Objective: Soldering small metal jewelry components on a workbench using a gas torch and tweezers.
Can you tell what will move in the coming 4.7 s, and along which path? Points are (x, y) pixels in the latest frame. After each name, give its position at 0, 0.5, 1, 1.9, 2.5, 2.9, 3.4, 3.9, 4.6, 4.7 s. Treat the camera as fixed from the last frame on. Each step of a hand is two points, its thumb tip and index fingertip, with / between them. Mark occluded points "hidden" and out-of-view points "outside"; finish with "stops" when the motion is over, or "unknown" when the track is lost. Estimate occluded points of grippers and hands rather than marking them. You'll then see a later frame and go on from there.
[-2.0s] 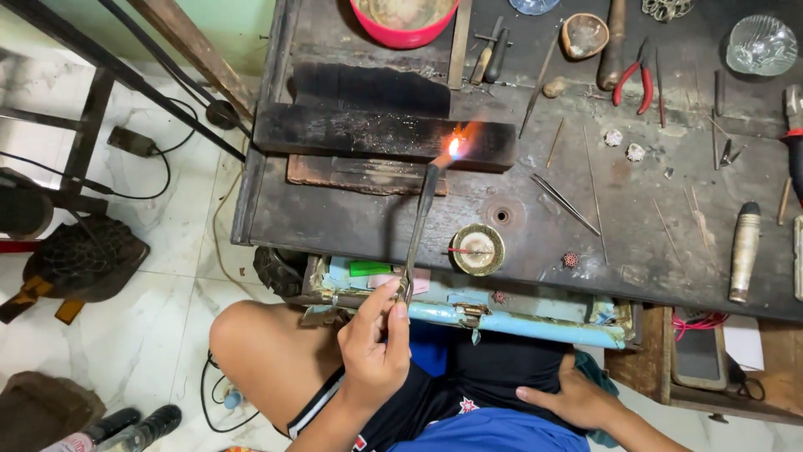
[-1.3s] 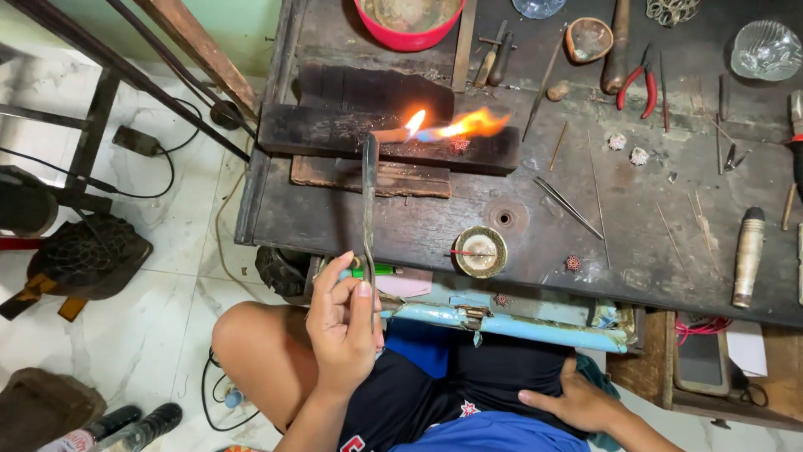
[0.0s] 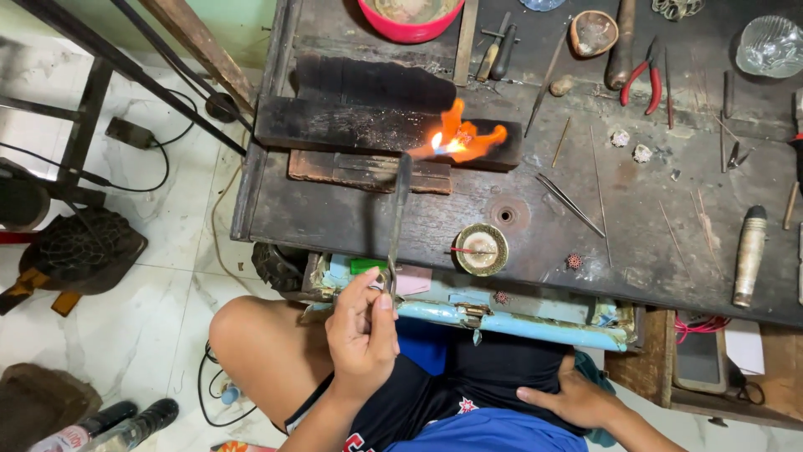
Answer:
gas torch: (397, 236) (363, 230) (370, 226) (370, 223) (362, 218) (359, 215) (356, 217) (357, 216) (364, 215) (365, 215)
left hand: (383, 300)/(376, 270) (358, 292)/(349, 263) (361, 289)/(354, 261) (362, 286)/(354, 256) (353, 280)/(346, 249) (351, 280)/(344, 248) (348, 283)/(341, 253) (348, 281)/(342, 251) (355, 278)/(349, 247) (355, 279)/(348, 247)
right hand: (520, 386)/(539, 360) (519, 387)/(559, 356) (519, 387)/(543, 360) (517, 388)/(553, 359) (518, 388)/(538, 363) (518, 390)/(540, 358) (518, 389)/(537, 362) (516, 388)/(557, 362) (516, 388)/(555, 362) (516, 388)/(547, 363)

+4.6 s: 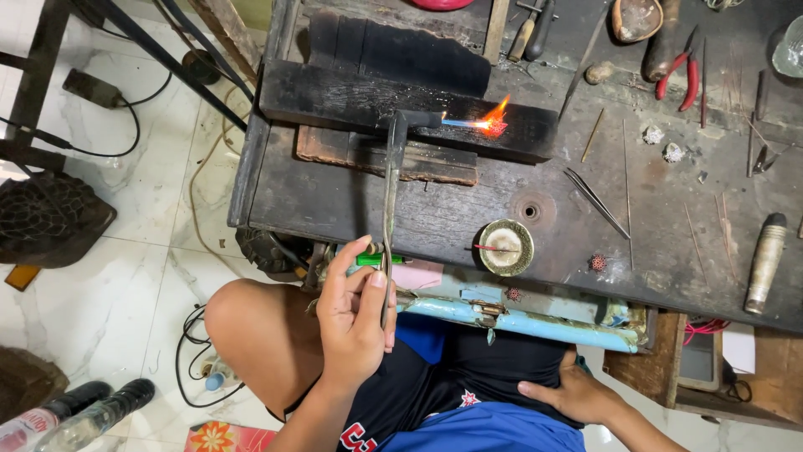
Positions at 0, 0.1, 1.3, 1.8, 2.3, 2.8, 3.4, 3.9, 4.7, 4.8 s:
gas torch: (389, 207) (389, 207) (392, 205) (397, 202) (403, 204) (415, 208) (476, 225) (498, 237) (514, 242) (523, 239)
left hand: (377, 277)/(371, 241) (377, 278)/(370, 242) (378, 273)/(373, 238) (382, 270)/(378, 233) (389, 269)/(385, 232) (400, 273)/(393, 239) (451, 304)/(454, 276) (467, 307)/(484, 285) (476, 309)/(501, 287) (477, 309)/(507, 287)
right hand: (520, 383)/(555, 356) (520, 383)/(547, 357) (519, 383)/(548, 357) (519, 382)/(551, 357) (519, 383)/(548, 355) (520, 383)/(558, 356) (522, 382)/(569, 349) stops

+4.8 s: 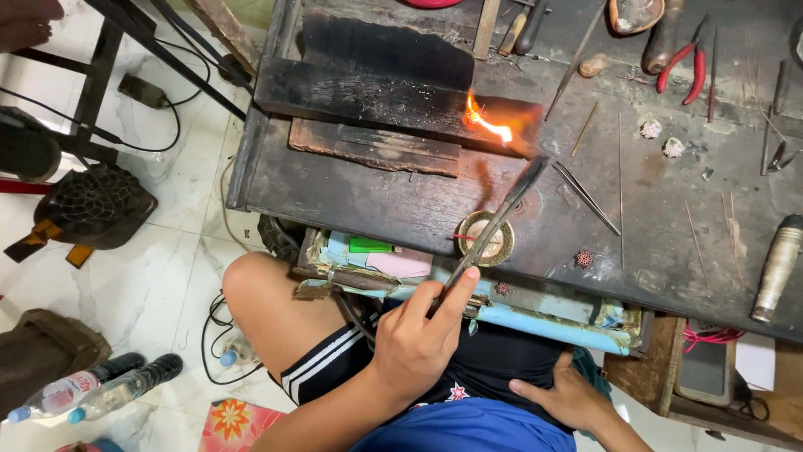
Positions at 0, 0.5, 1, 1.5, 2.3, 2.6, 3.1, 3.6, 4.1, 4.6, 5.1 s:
gas torch: (492, 229) (482, 214) outside (218, 19) hidden hidden hidden hidden hidden hidden hidden
metal tweezers: (586, 198) (586, 198) (586, 198) (586, 198) (580, 195) (553, 234) (438, 137) (447, 110) (457, 111) (470, 134) (482, 156)
dark filigree jewelry piece: (472, 119) (472, 119) (472, 119) (472, 119) (472, 119) (472, 119) (472, 119) (475, 118) (473, 118) (478, 120) (506, 106)
left hand: (447, 296)/(472, 274) (441, 286)/(457, 259) outside (197, 52)/(211, 61) (141, 176)/(130, 178) (480, 281)/(484, 257) (426, 152)/(434, 145) (436, 108)/(443, 107) (439, 111)/(440, 121) (428, 110)/(444, 128) (491, 175)/(492, 162)
right hand: (509, 378)/(572, 351) (510, 377)/(566, 353) (510, 375)/(551, 370) (515, 381)/(573, 355) (591, 212)/(592, 192) (563, 244)/(577, 238) (580, 308)/(587, 307) (569, 307)/(580, 310) stops

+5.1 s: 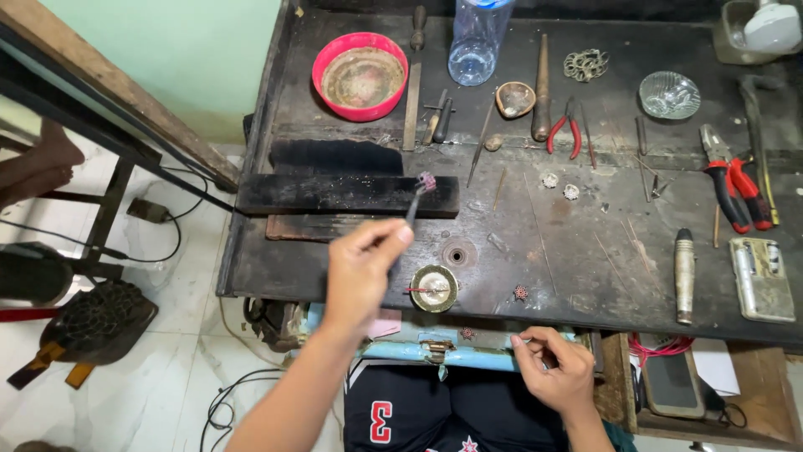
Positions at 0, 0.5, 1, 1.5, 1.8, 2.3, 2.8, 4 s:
metal tweezers: (409, 221) (484, 273) (482, 282) (484, 299) (478, 300) (471, 296) (431, 261) (417, 286)
dark filigree jewelry piece: (427, 182) (489, 224) (485, 232) (468, 226) (465, 225) (463, 221) (444, 213) (425, 252)
left hand: (412, 234)/(413, 224) (489, 288)/(484, 291) (483, 299)/(476, 298) (478, 300)/(471, 299) (473, 296)/(472, 305) (463, 294)/(467, 303) (424, 267)/(424, 278) (422, 271)/(411, 297)

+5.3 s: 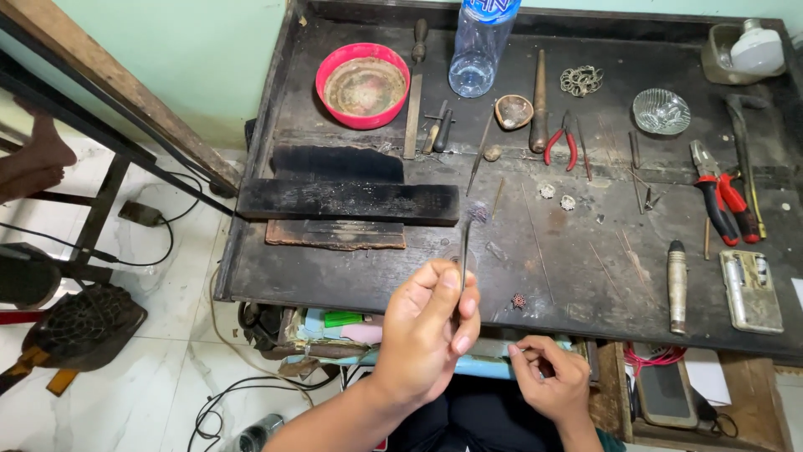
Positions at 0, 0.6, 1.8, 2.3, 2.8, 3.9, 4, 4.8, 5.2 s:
metal tweezers: (463, 261) (467, 241) (444, 267) (436, 268) (432, 278) (429, 268) (428, 268) (411, 265) (407, 265)
dark filigree jewelry piece: (477, 213) (477, 206) (480, 239) (466, 244) (469, 249) (458, 231) (456, 229) (426, 224) (425, 225)
light blue drawer: (459, 364) (459, 364) (432, 396) (433, 412) (434, 426) stops
left hand: (454, 273)/(463, 287) (465, 265)/(460, 262) (425, 287)/(427, 280) (414, 282)/(414, 280) (416, 298)/(419, 286) (417, 284)/(422, 291) (418, 279)/(424, 289) (407, 275)/(409, 286) (403, 274)/(409, 283)
right hand: (514, 345)/(520, 348) (514, 345)/(520, 348) (489, 407)/(491, 400) unknown

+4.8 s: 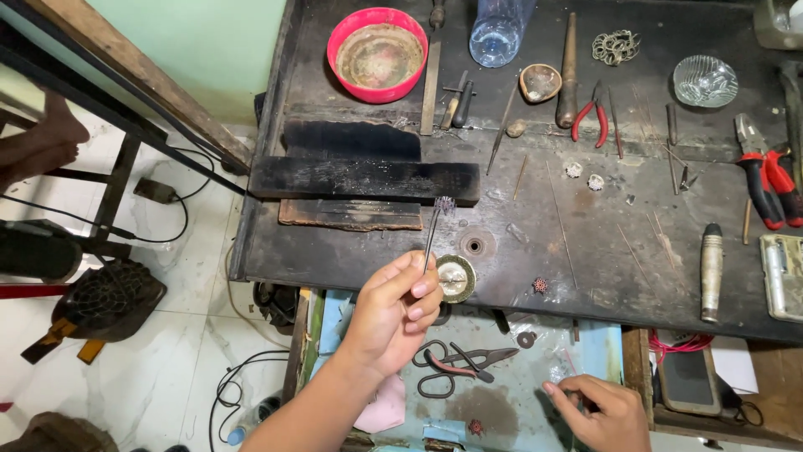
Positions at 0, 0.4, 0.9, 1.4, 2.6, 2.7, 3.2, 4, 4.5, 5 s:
metal tweezers: (428, 249) (423, 248) hidden hidden (401, 254) stops
dark filigree jewelry piece: (444, 205) (442, 206) (507, 211) (507, 200) stops
copper filigree jewelry piece: (476, 427) (476, 427) (476, 427) (476, 427) (476, 427) (507, 388) (544, 301) (517, 271) stops
thin copper wire: (632, 252) (632, 252) (632, 252) (632, 252) (632, 252) (632, 252) (632, 252) (632, 252) (631, 255) (629, 270)
left hand: (424, 258)/(426, 270) (419, 257)/(426, 266) (477, 218)/(481, 227) (481, 191)/(483, 207) (438, 317)/(443, 311) (444, 322)/(448, 318) (443, 317)/(449, 315) (431, 303)/(435, 295) (436, 305)/(440, 298) (388, 274)/(390, 265)
right hand: (550, 388)/(560, 397) (550, 389)/(561, 396) (549, 386)/(559, 393) (550, 386)/(561, 392) (499, 419)/(492, 402) (489, 433)/(476, 419) (522, 309)/(529, 291) (660, 305)/(664, 296) (662, 293)/(662, 274) (600, 274)/(590, 272)

